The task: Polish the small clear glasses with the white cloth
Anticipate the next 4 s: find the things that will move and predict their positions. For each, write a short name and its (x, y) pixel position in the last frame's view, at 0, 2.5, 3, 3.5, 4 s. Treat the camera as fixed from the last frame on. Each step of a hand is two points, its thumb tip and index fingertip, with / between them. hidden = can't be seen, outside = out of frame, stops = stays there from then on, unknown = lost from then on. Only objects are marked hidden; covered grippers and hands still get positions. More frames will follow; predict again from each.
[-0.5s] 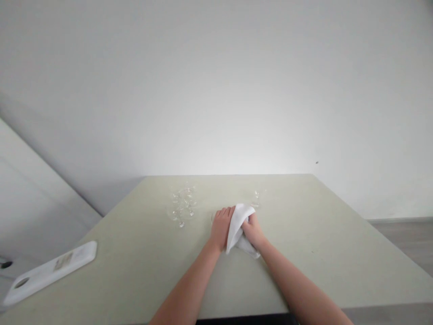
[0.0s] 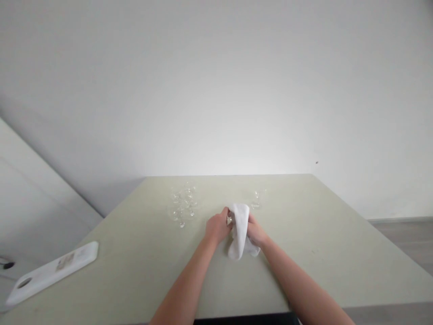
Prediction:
white cloth: (240, 231) (247, 236) (247, 237) hidden hidden
right hand: (236, 218)/(232, 212) (235, 230)/(235, 228) (235, 229)/(235, 229) unknown

